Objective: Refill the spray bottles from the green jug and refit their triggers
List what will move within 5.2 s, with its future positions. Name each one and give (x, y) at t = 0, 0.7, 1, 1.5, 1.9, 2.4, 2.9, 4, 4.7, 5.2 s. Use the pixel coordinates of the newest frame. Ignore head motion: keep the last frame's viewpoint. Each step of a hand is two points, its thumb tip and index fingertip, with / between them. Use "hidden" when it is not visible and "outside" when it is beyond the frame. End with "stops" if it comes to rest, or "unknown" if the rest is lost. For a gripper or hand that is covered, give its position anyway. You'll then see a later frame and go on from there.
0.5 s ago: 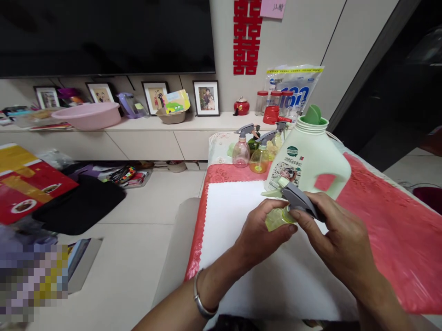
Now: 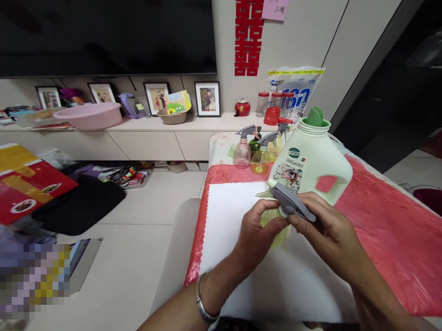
grey spray trigger head: (290, 201) (285, 201) (286, 203) (282, 203) (284, 202) (284, 200) (289, 202) (284, 208) (282, 205) (283, 203)
left hand: (289, 218)/(282, 208) (279, 213)/(279, 209) (279, 215)/(277, 207) (290, 218)/(278, 208) (282, 216)/(282, 207) (288, 218)/(275, 206) (282, 215)/(281, 205) (283, 218)/(285, 204) (284, 219)/(277, 200) (277, 213)/(274, 203)
right hand: (289, 214)/(284, 204) (287, 215)/(280, 206) (284, 217)/(284, 208) (283, 223)/(282, 211) (284, 218)/(279, 212) (281, 219)/(282, 214) (283, 218)/(269, 206) (285, 217)/(270, 205) (284, 224)/(274, 205) (280, 223)/(276, 208)

